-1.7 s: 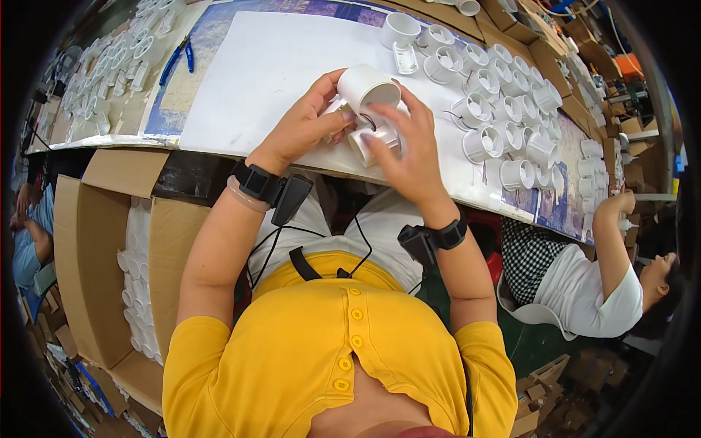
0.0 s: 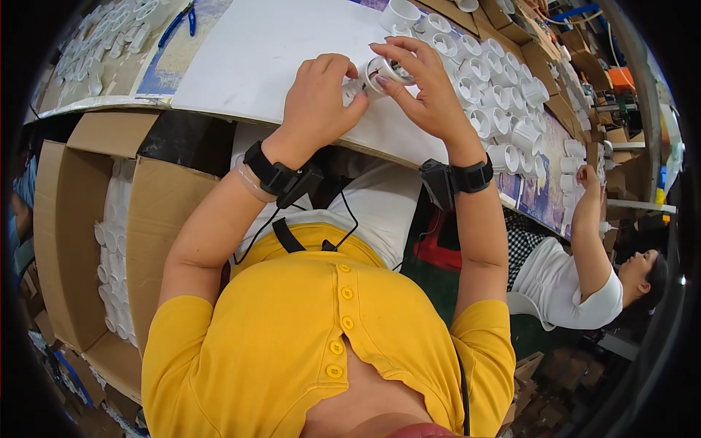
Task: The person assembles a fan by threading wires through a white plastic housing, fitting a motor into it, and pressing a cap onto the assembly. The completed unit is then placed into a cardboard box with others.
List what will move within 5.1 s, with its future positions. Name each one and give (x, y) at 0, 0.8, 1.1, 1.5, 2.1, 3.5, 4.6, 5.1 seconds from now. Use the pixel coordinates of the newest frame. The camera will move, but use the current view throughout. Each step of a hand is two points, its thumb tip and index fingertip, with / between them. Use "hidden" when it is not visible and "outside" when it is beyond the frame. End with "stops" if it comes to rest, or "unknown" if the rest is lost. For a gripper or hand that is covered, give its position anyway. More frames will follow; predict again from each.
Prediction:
white fan housing with handle: (370, 81) (377, 80) (379, 84) (378, 91) (379, 105) (357, 89) (358, 101) (358, 98)
white cylindrical motor with wires: (392, 72) (384, 64) (387, 73) (384, 82) (388, 84) (362, 67) hidden hidden
left hand: (359, 91)/(352, 72) (356, 97)/(358, 90) (356, 102)/(357, 96) (345, 118)/(347, 108) (363, 64)/(388, 80) (362, 73)/(371, 59) (364, 126)/(375, 76) (367, 130)/(375, 77)
right hand: (387, 82)/(377, 50) (404, 83)/(373, 57) (393, 95)/(372, 58) (383, 107)/(370, 69) (398, 89)/(374, 66) (384, 102)/(388, 85) (412, 84)/(413, 61) (381, 98)/(386, 90)

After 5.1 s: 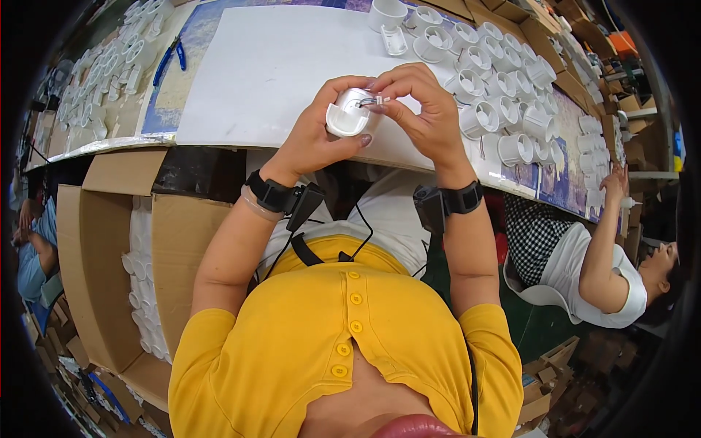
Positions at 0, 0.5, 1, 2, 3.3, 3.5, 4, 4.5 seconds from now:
white fan housing with handle: (354, 111) (356, 118) (352, 109) (362, 126) (356, 108) (355, 104) (355, 102) (366, 98)
left hand: (368, 142)/(368, 86) (367, 145)/(369, 91) (368, 142)/(354, 77) (385, 153)/(355, 69) (372, 131)/(352, 86) (372, 126)/(351, 79) (351, 99)/(343, 54) (391, 127)/(359, 53)
right hand: (376, 108)/(379, 100) (372, 101)/(375, 94) (380, 91)/(372, 91) (371, 89)/(353, 102) (382, 100)/(370, 86) (383, 102)/(374, 79) (370, 105)/(374, 71) (400, 79)/(370, 64)

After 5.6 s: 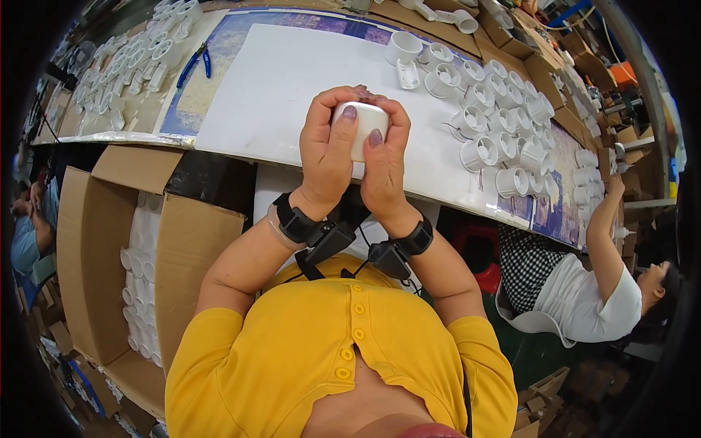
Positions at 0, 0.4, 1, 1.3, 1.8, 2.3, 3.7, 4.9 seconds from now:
white fan housing with handle: (360, 127) (355, 127) (372, 124) (399, 106) (358, 123) (341, 111) (201, 13) hidden
white fan housing with handle: (403, 48) (403, 48) (403, 48) (403, 48) (403, 48) (403, 48) (403, 48) (338, 97)
left hand: (350, 116)/(357, 95) (337, 115)/(344, 88) (356, 131)/(342, 87) (343, 133)/(323, 93) (372, 138)/(359, 91) (352, 123)/(336, 90) (207, 23)/(188, 15) (331, 122)/(341, 72)
right hand: (368, 135)/(377, 98) (384, 114)/(372, 102) (412, 109)/(388, 96) (435, 98)/(407, 74) (389, 112)/(368, 93) (368, 101)/(353, 89) (416, 145)/(399, 140) (434, 49)/(449, 48)

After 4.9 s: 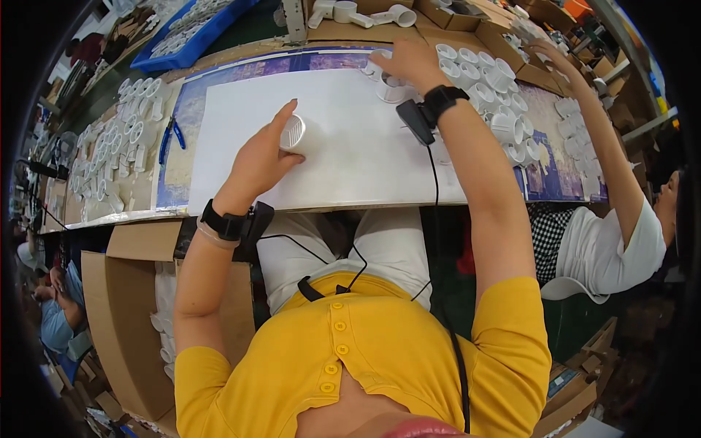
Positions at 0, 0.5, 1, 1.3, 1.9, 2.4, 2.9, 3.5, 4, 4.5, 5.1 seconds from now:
white fan housing with handle: (298, 135) (275, 134) (286, 149) (289, 149) (286, 146) (282, 144) (282, 145) (280, 148) (285, 147) (296, 149) (298, 145)
white cylindrical motor with wires: (376, 65) (344, 90) (360, 132) (353, 139) (335, 140) (336, 137) (333, 147) (340, 136) (330, 137) (341, 150) (344, 160)
left hand: (298, 160)/(293, 111) (244, 128)/(281, 123) (247, 138)/(289, 122) (256, 141)/(290, 121) (255, 140)/(289, 125) (262, 142)/(284, 120) (263, 143)/(283, 121) (253, 151)/(279, 119) (259, 149)/(285, 123) (271, 135)/(298, 135) (305, 146)/(303, 137)
right hand: (376, 56)/(391, 49) (343, 100)/(358, 73) (357, 154)/(377, 111) (350, 164)/(364, 120) (340, 160)/(343, 119) (345, 159)/(345, 112) (341, 167)/(341, 121) (347, 154)/(348, 113) (337, 155)/(337, 113) (338, 167)/(345, 125) (344, 172)/(349, 130)

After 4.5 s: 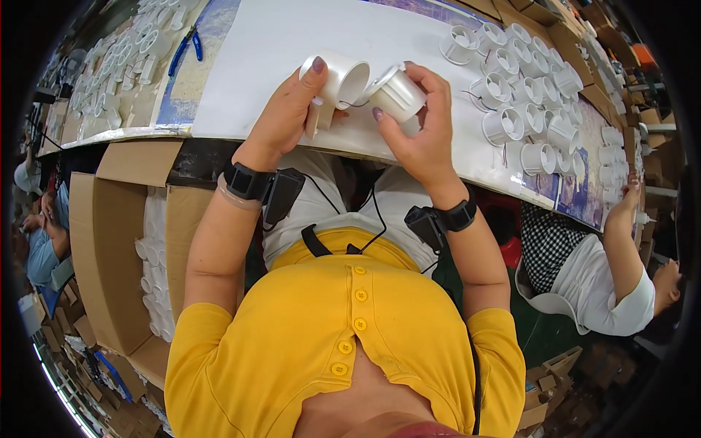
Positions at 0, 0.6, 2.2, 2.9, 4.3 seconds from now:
white fan housing with handle: (337, 80) (341, 76) (343, 70) (352, 71) (349, 72)
left hand: (314, 57)/(343, 64) (354, 79)/(348, 69) (335, 82)/(342, 62) (348, 75)/(345, 67) (334, 90)/(343, 67)
right hand: (385, 112)/(407, 68) (389, 120)/(409, 75) (356, 83)/(358, 80) (374, 104)/(365, 91) (375, 105)/(372, 99)

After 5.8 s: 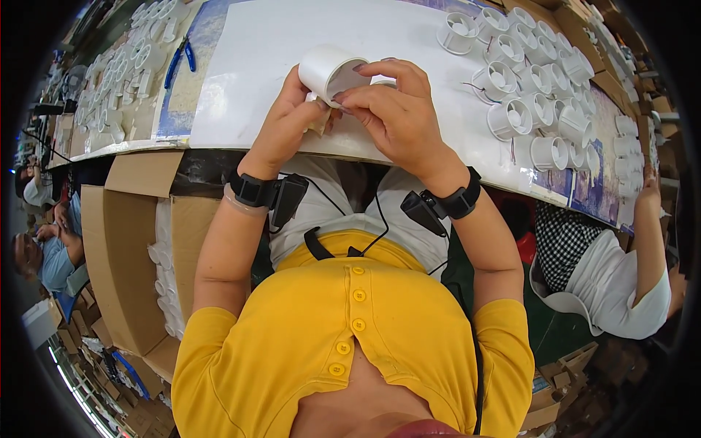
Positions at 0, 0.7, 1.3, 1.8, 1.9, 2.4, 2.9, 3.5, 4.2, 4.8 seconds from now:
white fan housing with handle: (334, 76) (333, 74) (342, 72) (341, 73) (340, 72) (339, 74) (335, 70) (360, 71) stops
white cylindrical motor with wires: hidden hidden (360, 118) (360, 118) (360, 118) (360, 118) (358, 108) (396, 70) (384, 63) (371, 63)
left hand: (320, 100)/(327, 65) (324, 105)/(324, 68) (324, 99)/(332, 70) (327, 102)/(340, 76) (326, 99)/(340, 77) (324, 97)/(338, 78) (321, 96)/(332, 74) (347, 95)/(356, 75) (357, 96)/(347, 85) (348, 103)/(343, 94)
right hand: (352, 109)/(351, 103) (341, 95)/(335, 92) (353, 105)/(337, 92) (356, 100)/(345, 90) (354, 102)/(343, 94) (352, 102)/(346, 97) (364, 111)/(370, 71) (400, 91)/(368, 44) (384, 83)/(362, 38) (381, 81)/(347, 40)

